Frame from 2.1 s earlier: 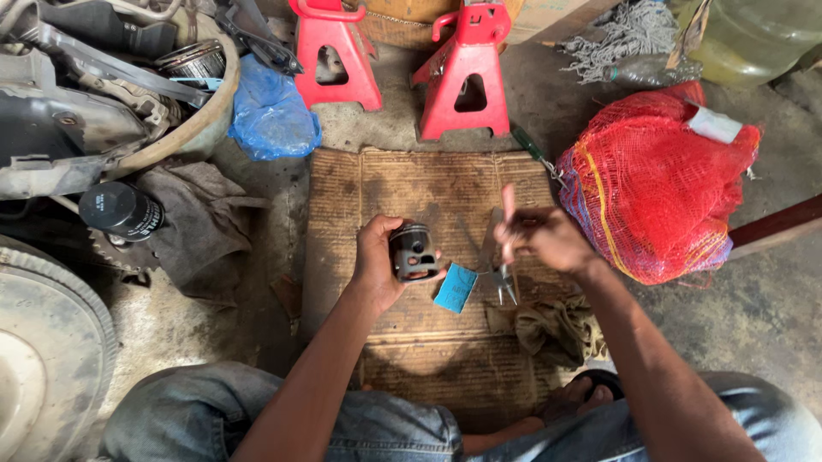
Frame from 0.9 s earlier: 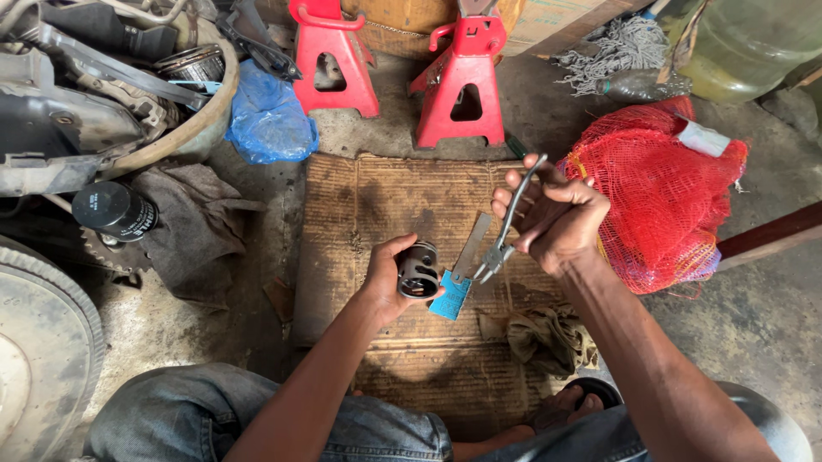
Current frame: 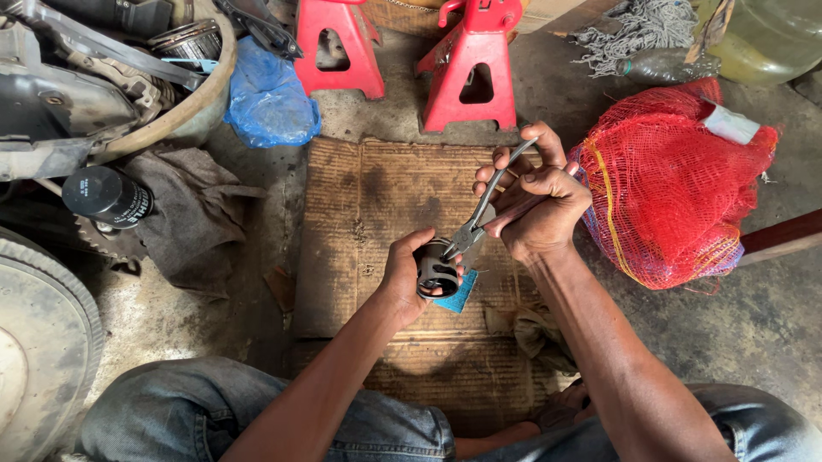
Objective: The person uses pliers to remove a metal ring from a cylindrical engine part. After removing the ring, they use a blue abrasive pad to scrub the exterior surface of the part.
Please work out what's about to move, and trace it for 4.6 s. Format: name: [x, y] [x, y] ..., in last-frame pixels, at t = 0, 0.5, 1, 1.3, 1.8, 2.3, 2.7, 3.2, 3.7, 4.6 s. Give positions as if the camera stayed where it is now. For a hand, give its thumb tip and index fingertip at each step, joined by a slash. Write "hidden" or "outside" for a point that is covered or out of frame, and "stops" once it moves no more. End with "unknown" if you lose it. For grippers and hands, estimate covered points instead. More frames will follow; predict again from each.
cylindrical metal engine piston: [437, 269] [437, 270] [436, 270] [434, 270] [435, 271] [436, 272] [423, 259] [398, 241] [411, 254] [415, 255]
pliers with one pink handle: [488, 214] [487, 217] [485, 219] [484, 219] [483, 219] [481, 224] [478, 219] [451, 257] [477, 238] [478, 252]
left hand: [430, 228]/[447, 247] [430, 228]/[446, 247] [429, 232]/[447, 248] [427, 230]/[445, 248] [428, 229]/[444, 246] [427, 233]/[442, 249] [410, 221]/[422, 235] [384, 206]/[383, 217] [404, 214]/[412, 229] [411, 213]/[418, 224]
right hand: [537, 181]/[527, 133] [529, 156]/[520, 142] [565, 139]/[524, 149] [565, 149]/[524, 149] [562, 146]/[525, 152] [551, 149]/[522, 162] [549, 163]/[523, 143] [487, 257]/[472, 227] [457, 249]/[453, 218] [442, 251]/[441, 249]

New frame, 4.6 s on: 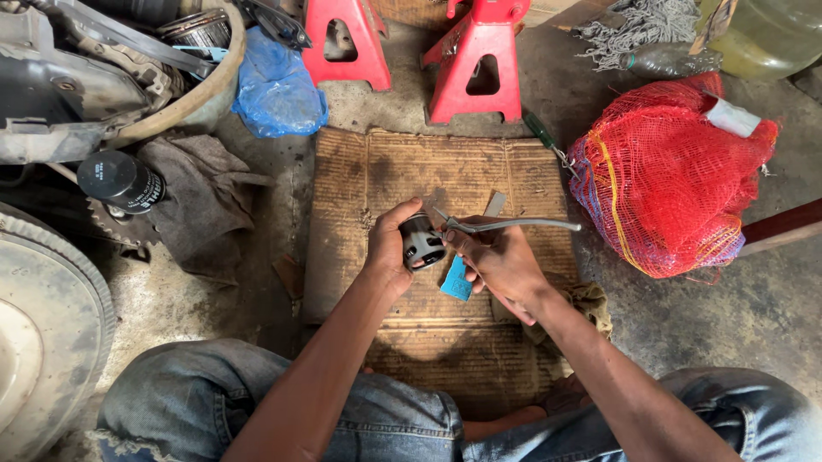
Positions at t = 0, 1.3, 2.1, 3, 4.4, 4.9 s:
pliers with one pink handle: [482, 237] [466, 246] [469, 246] [488, 236] [482, 238] [478, 240]
left hand: [416, 202]/[422, 212] [411, 208]/[400, 196] [407, 206]/[397, 195] [401, 198]/[397, 203] [413, 199]/[421, 206] [416, 204]/[418, 206]

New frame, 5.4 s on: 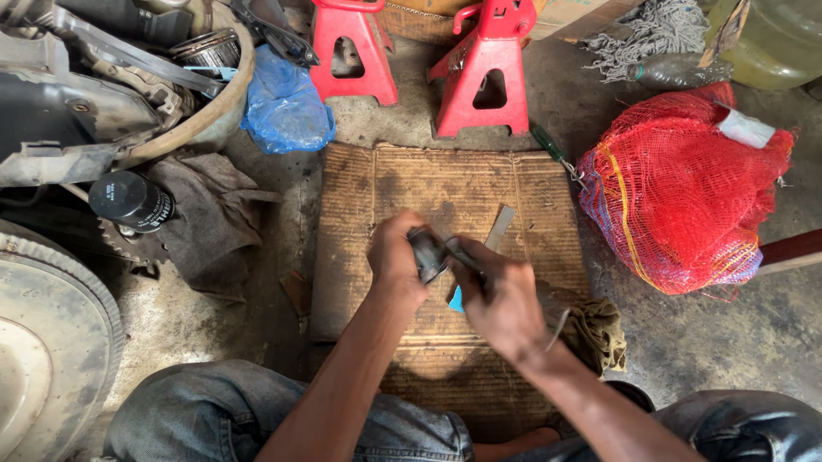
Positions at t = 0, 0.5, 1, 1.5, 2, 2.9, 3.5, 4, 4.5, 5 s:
cylindrical metal engine piston: [426, 254] [426, 252] [427, 255] [426, 252] [430, 256] [426, 257] [408, 244] stops
pliers with one pink handle: [475, 269] [493, 250] [484, 258] [491, 260] [487, 257] [524, 235] [508, 245] [510, 251] [468, 284] [467, 277]
left hand: [416, 218]/[416, 222] [418, 212]/[429, 223] [422, 215]/[415, 221] [416, 214]/[418, 222] [425, 218]/[416, 224] [433, 217]/[432, 222] [412, 207]/[404, 202] [422, 216]/[414, 197] [417, 212]/[407, 193] [422, 210]/[404, 199]
right hand: [460, 261]/[455, 239] [462, 253]/[458, 256] [455, 263]/[458, 241] [460, 259]/[455, 240] [454, 257]/[456, 236] [494, 239]/[486, 221] [544, 268]/[490, 213] [507, 257]/[486, 247] [490, 324]/[471, 262] [482, 303]/[471, 247]

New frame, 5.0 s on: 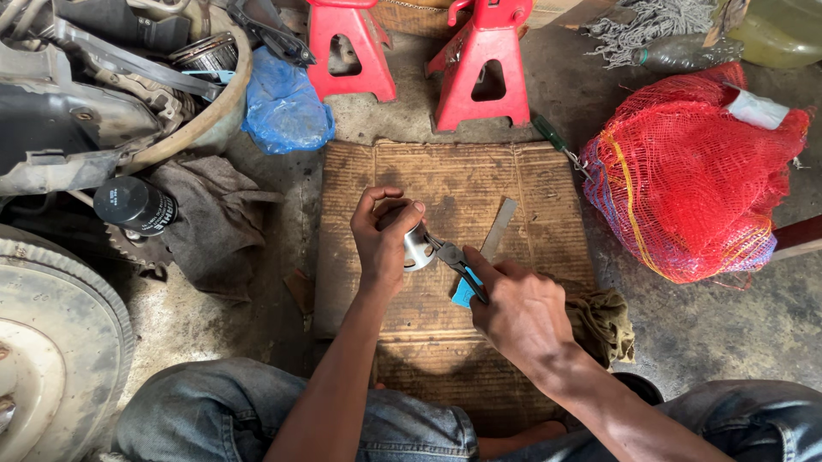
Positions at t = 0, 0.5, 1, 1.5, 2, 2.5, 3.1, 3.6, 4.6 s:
cylindrical metal engine piston: [410, 241] [414, 242] [418, 239] [425, 253] [399, 241] [416, 250] [421, 252] [425, 259] [428, 262]
pliers with one pink handle: [466, 272] [466, 270] [465, 272] [464, 270] [500, 290] [472, 303] [478, 297] [472, 301] [485, 302]
left hand: [419, 206]/[402, 196] [420, 207]/[402, 198] [425, 210]/[407, 201] [423, 222]/[405, 212] [393, 206]/[400, 197] [423, 216]/[423, 208] [430, 219]/[427, 213] [440, 231]/[434, 217] [442, 227]/[437, 225]
right hand: [482, 298]/[470, 242] [483, 288]/[465, 245] [471, 294]/[465, 251] [491, 299]/[471, 245] [494, 302]/[466, 267] [480, 278]/[471, 314] [481, 272]/[471, 306] [455, 323]/[455, 324] [459, 340]/[483, 335]

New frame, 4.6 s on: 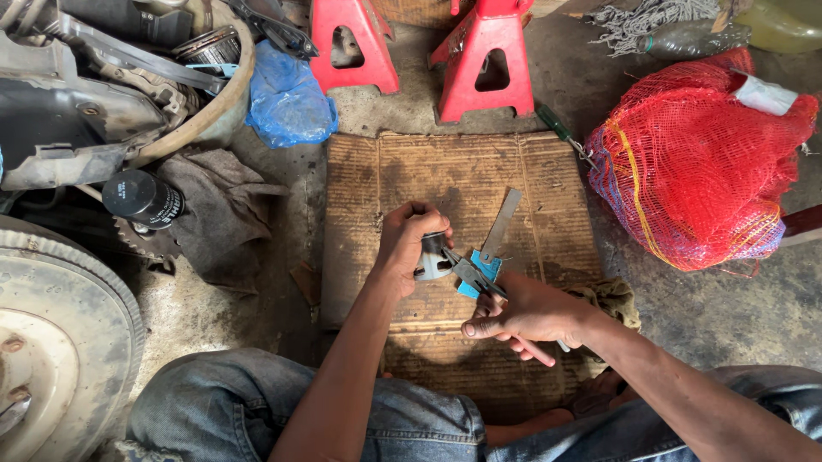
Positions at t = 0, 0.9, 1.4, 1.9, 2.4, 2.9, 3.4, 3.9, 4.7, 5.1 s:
pliers with one pink handle: [488, 293] [484, 298] [497, 274] [493, 294] [494, 294] [500, 296] [494, 300] [492, 298] [497, 296] [491, 300]
left hand: [445, 219]/[439, 217] [454, 230]/[447, 230] [442, 219]/[439, 226] [448, 221]/[441, 221] [447, 218]/[434, 214] [451, 218]/[438, 212] [456, 221]/[441, 212] [450, 224]/[441, 216] [454, 223]/[446, 221] [458, 230]/[449, 224]
right hand: [463, 330]/[487, 325] [487, 348]/[498, 323] [496, 323]/[497, 306] [484, 338]/[483, 324] [471, 335]/[491, 325] [476, 332]/[496, 330] [458, 347]/[495, 341] [480, 343]/[499, 331] [473, 344]/[492, 335] [474, 360]/[506, 339]

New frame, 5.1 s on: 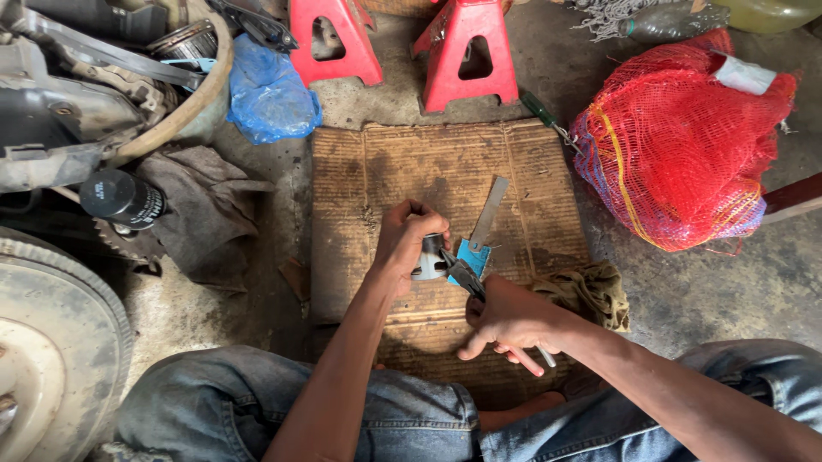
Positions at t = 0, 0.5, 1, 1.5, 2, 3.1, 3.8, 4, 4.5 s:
cylindrical metal engine piston: [430, 255] [431, 259] [432, 259] [430, 264] [425, 237] [416, 234] stops
pliers with one pink handle: [479, 293] [487, 295] [478, 293] [475, 292] [520, 252] [479, 253] stops
left hand: [444, 223]/[436, 218] [445, 226]/[439, 225] [446, 228]/[444, 229] [448, 234]/[450, 239] [413, 205]/[426, 211] [414, 200]/[414, 202] stops
right hand: [464, 353]/[494, 331] [473, 356]/[494, 329] [473, 358]/[497, 328] [489, 335]/[482, 302] [507, 291]/[507, 239] [491, 272]/[487, 239] [478, 272]/[491, 234] [477, 270]/[491, 233] [480, 264]/[493, 229]

